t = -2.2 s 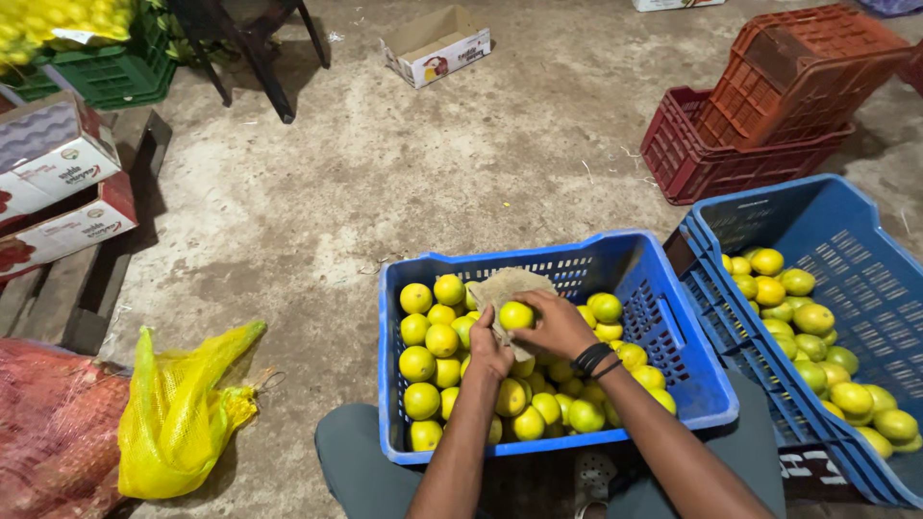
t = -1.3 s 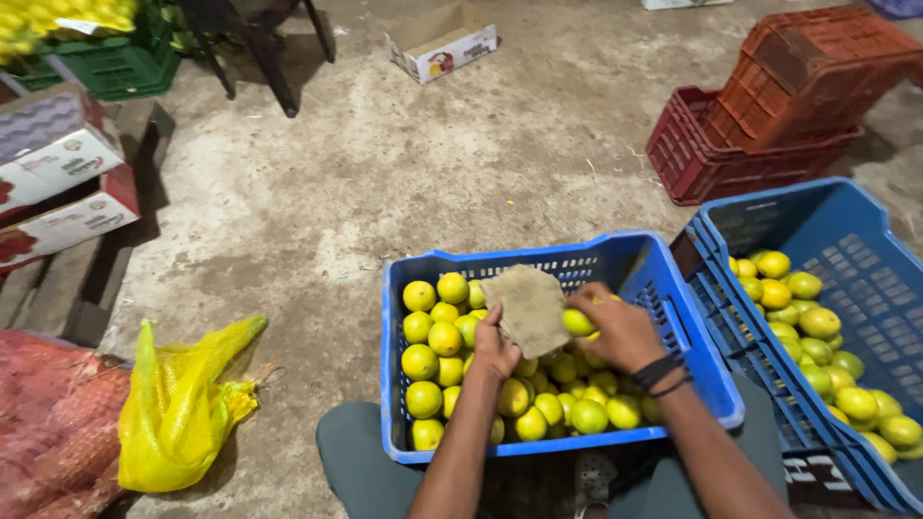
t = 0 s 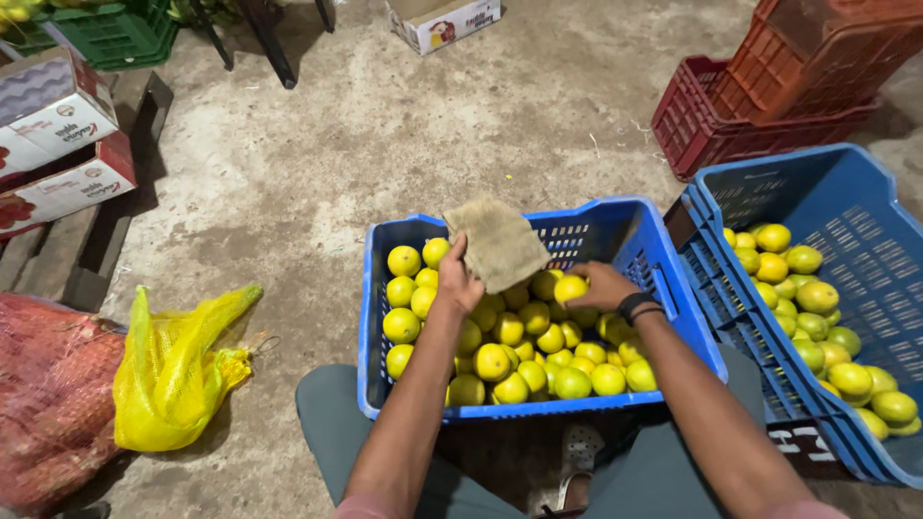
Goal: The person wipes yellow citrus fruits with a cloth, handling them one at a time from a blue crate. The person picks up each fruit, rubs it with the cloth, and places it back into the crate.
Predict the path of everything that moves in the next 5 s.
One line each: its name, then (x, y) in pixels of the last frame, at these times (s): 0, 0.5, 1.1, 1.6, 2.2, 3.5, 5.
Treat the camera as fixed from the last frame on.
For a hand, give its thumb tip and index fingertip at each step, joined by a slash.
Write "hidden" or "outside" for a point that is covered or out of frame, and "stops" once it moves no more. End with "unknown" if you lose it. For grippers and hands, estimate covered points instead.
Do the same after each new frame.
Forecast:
beige cloth: (498, 244) (478, 219) (494, 212) (485, 211) (483, 224) (485, 210) (495, 211)
yellow citrus fruit: (571, 290) (498, 224) (487, 249) (490, 237) (501, 228) (490, 238) (495, 243)
right hand: (566, 307)/(566, 277) (490, 249)/(499, 208) (488, 269)/(496, 222) (496, 247)/(502, 218) (507, 234)/(508, 213) (497, 254)/(503, 213) (491, 263)/(501, 217)

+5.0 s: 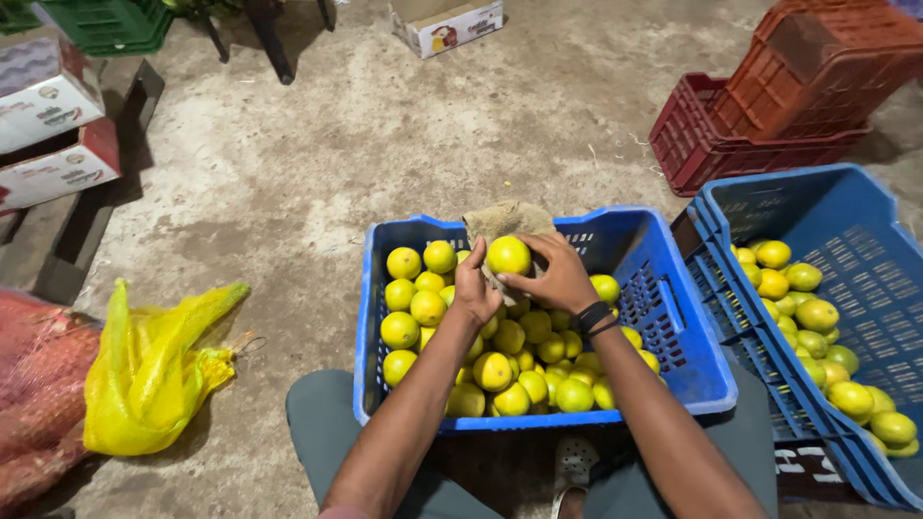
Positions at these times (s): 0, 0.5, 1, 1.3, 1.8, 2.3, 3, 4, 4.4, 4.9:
beige cloth: (506, 225) (499, 227) (508, 234) (501, 240) (502, 249) (497, 243) (501, 229) (503, 243) (508, 231) (506, 235)
yellow citrus fruit: (508, 257) (511, 251) (522, 258) (524, 242) (528, 245) (522, 248) (523, 256) (528, 243) (520, 260) (525, 254)
right hand: (503, 277)/(515, 231) (509, 267)/(515, 228) (515, 273)/(532, 233) (515, 265)/(533, 219) (527, 274)/(519, 228) (518, 273)/(519, 225) (517, 277)/(523, 230) (523, 270)/(527, 221) (523, 280)/(524, 235) (520, 274)/(527, 230)

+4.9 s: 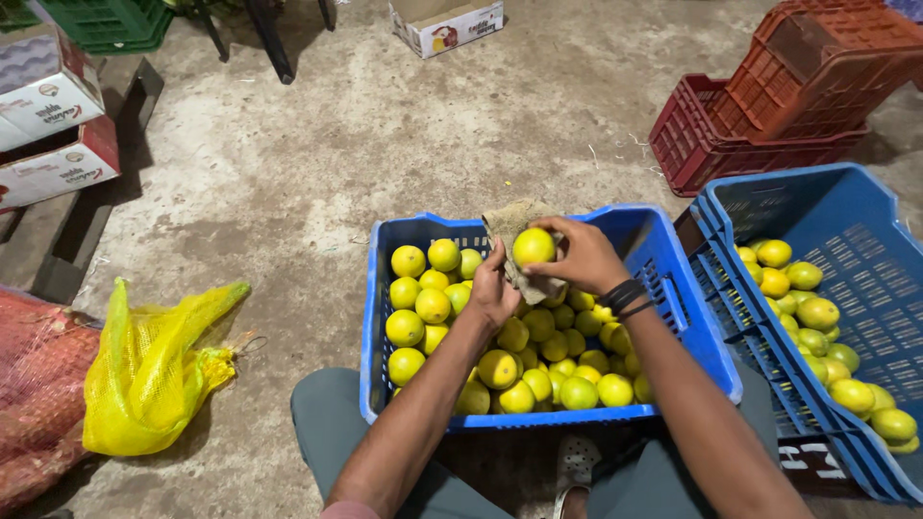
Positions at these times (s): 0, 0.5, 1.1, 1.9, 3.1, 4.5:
yellow citrus fruit: (534, 248) (534, 256) (528, 264) (531, 268) (527, 263) (842, 284)
left hand: (498, 236)/(530, 230) (498, 238)/(529, 232) (501, 242)/(532, 242) (505, 242)/(536, 247) (502, 244)/(531, 247) (475, 235)/(501, 225)
right hand: (529, 268)/(535, 224) (531, 273)/(536, 232) (537, 285)/(528, 241) (536, 283)/(525, 245) (535, 288)/(523, 242) (567, 314)/(563, 275)

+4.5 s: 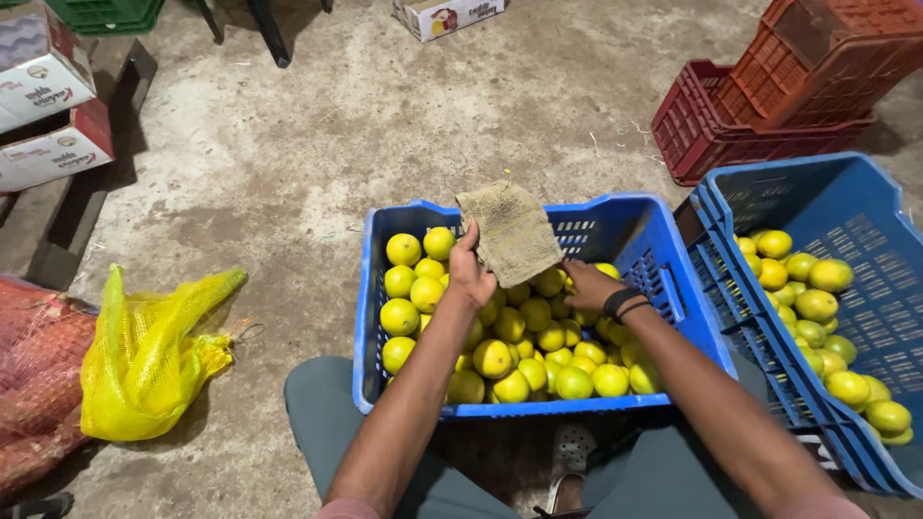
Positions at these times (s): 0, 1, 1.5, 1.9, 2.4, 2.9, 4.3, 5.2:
beige cloth: (511, 232) (513, 231) (518, 242) (525, 218) (511, 214) (516, 212) (508, 217) (520, 224)
yellow-green citrus fruit: hidden hidden (620, 227) (524, 249) (533, 231) (529, 236) (531, 228) (524, 251)
left hand: (472, 220)/(498, 210) (476, 217)/(502, 208) (494, 224)/(518, 225) (499, 224)/(529, 228) (495, 221)/(525, 218) (495, 222)/(525, 220) (492, 222)/(521, 215) (498, 224)/(522, 228)
right hand: (564, 301)/(561, 262) (588, 337)/(596, 321) (610, 233)/(627, 212) (523, 275)/(525, 234) (534, 257)/(547, 214) (527, 262)/(538, 217) (529, 258)/(540, 213) (527, 270)/(531, 232)

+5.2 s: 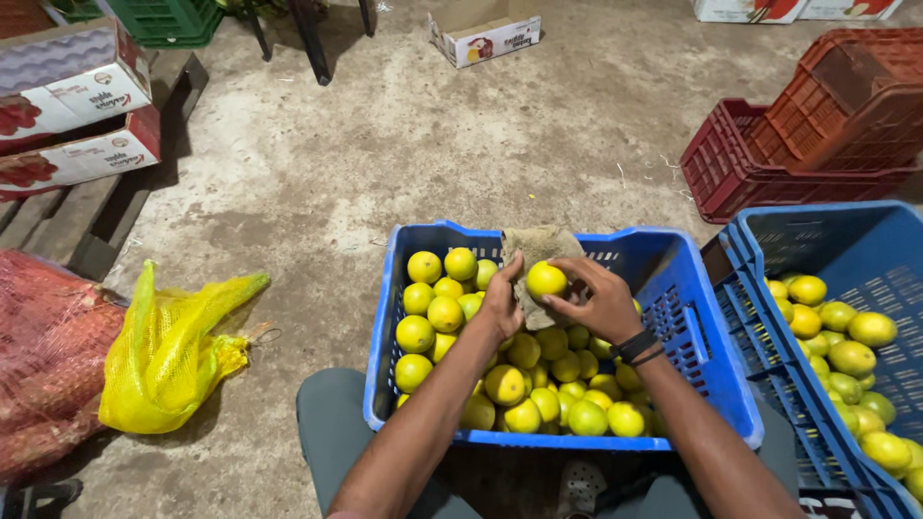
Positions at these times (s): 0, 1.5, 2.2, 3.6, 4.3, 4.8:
yellow-green citrus fruit: (545, 281) (551, 273) (557, 261) (552, 277) (545, 286) (551, 285)
right hand: (547, 300)/(553, 262) (551, 299)/(562, 256) (548, 288)/(565, 244) (549, 296)/(554, 259) stops

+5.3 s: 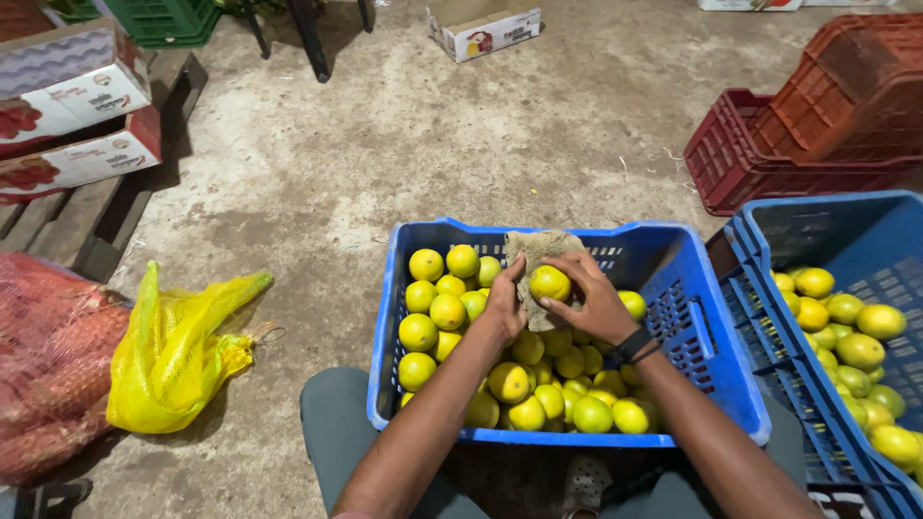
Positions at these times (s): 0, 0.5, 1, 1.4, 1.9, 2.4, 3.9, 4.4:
yellow-green citrus fruit: (549, 284) (554, 279) (552, 289) (549, 283) (549, 292) (565, 271) (841, 332) (841, 332)
left hand: (522, 254)/(549, 256) (525, 253)/(551, 252) (525, 253)/(550, 258) (521, 255)/(549, 258) (522, 255)/(549, 258) (524, 255)/(551, 256) (508, 246)/(538, 240) (502, 242)/(528, 232)
right hand: (543, 305)/(545, 261) (552, 304)/(566, 258) (555, 313)/(554, 266) (548, 305)/(558, 261) (553, 299)/(551, 261) (558, 284)/(571, 251) (640, 248)/(637, 242) (590, 364)/(603, 356)

